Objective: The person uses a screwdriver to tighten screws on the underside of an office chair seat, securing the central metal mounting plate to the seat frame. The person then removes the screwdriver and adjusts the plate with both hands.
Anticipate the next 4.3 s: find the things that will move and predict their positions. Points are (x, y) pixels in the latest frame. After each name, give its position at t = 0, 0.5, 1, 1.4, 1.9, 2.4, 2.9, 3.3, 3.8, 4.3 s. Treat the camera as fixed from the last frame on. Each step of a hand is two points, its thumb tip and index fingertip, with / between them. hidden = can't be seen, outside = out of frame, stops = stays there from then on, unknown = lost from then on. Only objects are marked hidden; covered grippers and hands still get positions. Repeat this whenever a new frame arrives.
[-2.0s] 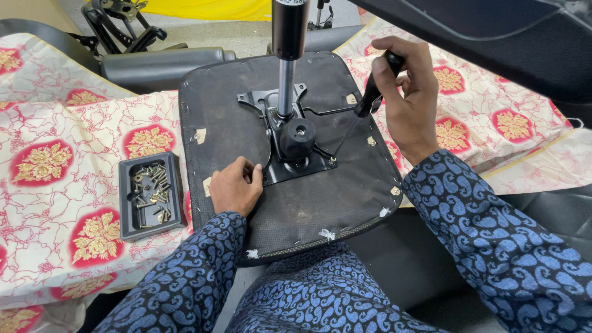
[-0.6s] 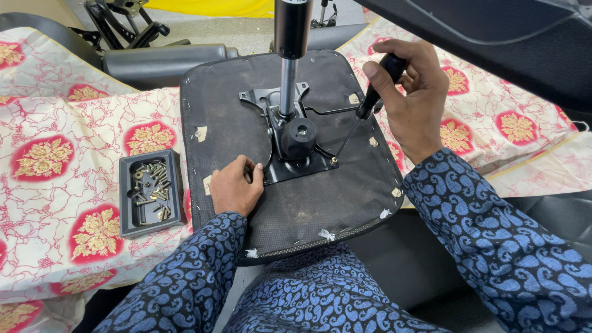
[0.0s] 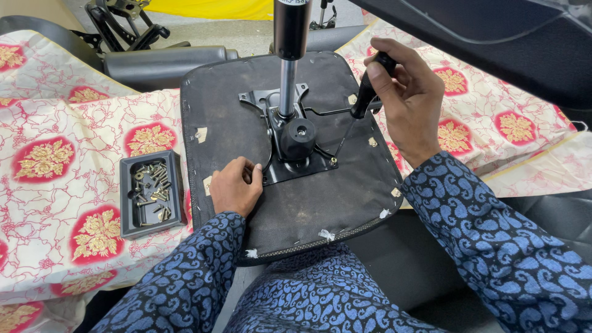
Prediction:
left hand: (259, 167)/(253, 173) (341, 201)/(337, 166) (342, 200)/(336, 166) (326, 192)/(312, 180) stops
right hand: (372, 69)/(374, 45) (390, 68)/(385, 38) (366, 72)/(370, 51) (383, 67)/(381, 37) (375, 61)/(374, 43) (374, 68)/(382, 45) (390, 62)/(392, 27) (373, 65)/(380, 51) (376, 64)/(378, 37) (396, 64)/(387, 34)

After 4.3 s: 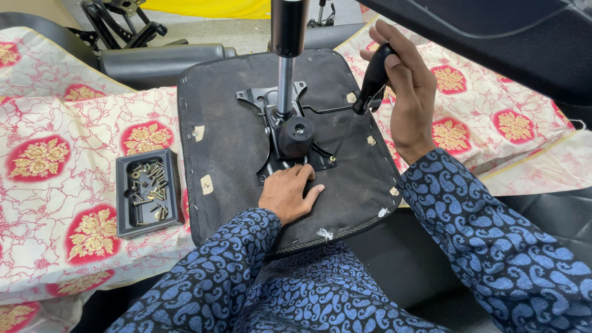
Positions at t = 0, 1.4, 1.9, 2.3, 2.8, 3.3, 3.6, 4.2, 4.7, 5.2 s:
right hand: (395, 63)/(385, 33) (390, 54)/(381, 28) (372, 60)/(374, 52) (384, 60)/(381, 35) (396, 59)/(383, 31) (379, 60)/(376, 45) (390, 60)/(380, 28) (396, 58)/(382, 39) (375, 62)/(378, 49) (377, 65)/(380, 34)

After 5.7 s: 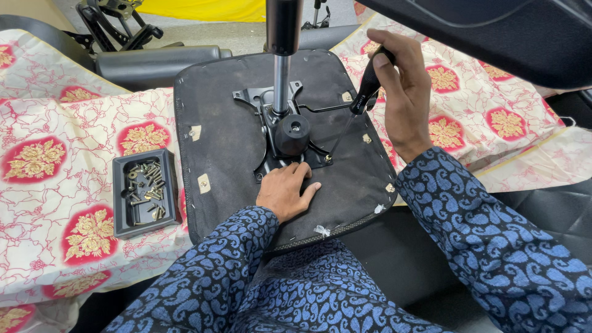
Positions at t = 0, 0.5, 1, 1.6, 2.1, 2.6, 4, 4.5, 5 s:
right hand: (377, 55)/(370, 40) (372, 62)/(374, 48) (366, 64)/(372, 47) (367, 65)/(367, 43) (382, 64)/(378, 34) (380, 58)/(372, 43) (373, 62)/(368, 44) (367, 69)/(374, 51) (372, 69)/(374, 46)

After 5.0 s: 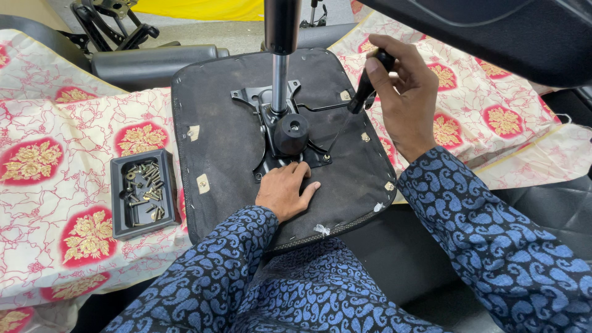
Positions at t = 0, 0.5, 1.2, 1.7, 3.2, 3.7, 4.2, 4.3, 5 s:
left hand: (318, 185)/(306, 176) (318, 185)/(306, 176) (318, 185)/(306, 176) (317, 185)/(306, 175) (317, 185)/(306, 176) (317, 185)/(305, 175) (327, 186)/(325, 158) stops
right hand: (370, 67)/(372, 44) (378, 65)/(382, 28) (368, 70)/(374, 37) (375, 65)/(375, 36) (375, 58)/(367, 39) (359, 67)/(369, 48) (363, 67)/(362, 37) (364, 66)/(361, 36) (358, 73)/(355, 47)

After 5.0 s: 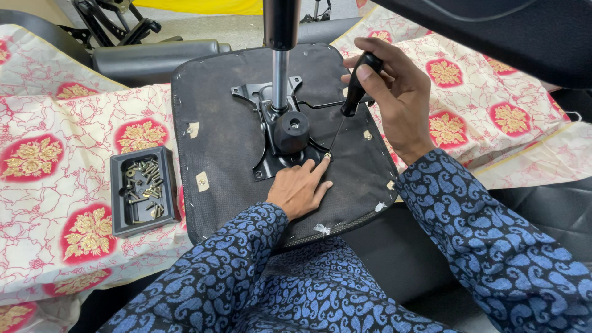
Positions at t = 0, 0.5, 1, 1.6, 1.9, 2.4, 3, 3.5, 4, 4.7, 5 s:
right hand: (361, 71)/(359, 44) (369, 69)/(371, 46) (368, 66)/(367, 39) (359, 72)/(363, 47) (377, 71)/(370, 44) (378, 73)/(373, 40) (375, 67)/(375, 30) (378, 69)/(376, 37) (371, 62)/(368, 47) (380, 66)/(377, 36) (362, 67)/(367, 47)

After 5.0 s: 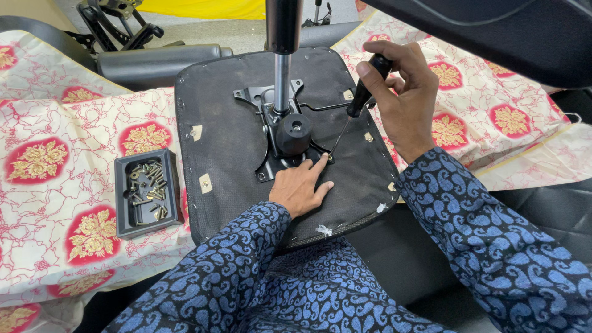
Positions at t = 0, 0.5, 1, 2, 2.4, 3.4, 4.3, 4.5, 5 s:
right hand: (361, 69)/(366, 49) (375, 64)/(370, 34) (361, 64)/(364, 44) (363, 70)/(367, 47) (366, 70)/(369, 47) (365, 70)/(365, 37) (353, 72)/(362, 51) (369, 62)/(362, 43) (357, 71)/(363, 50)

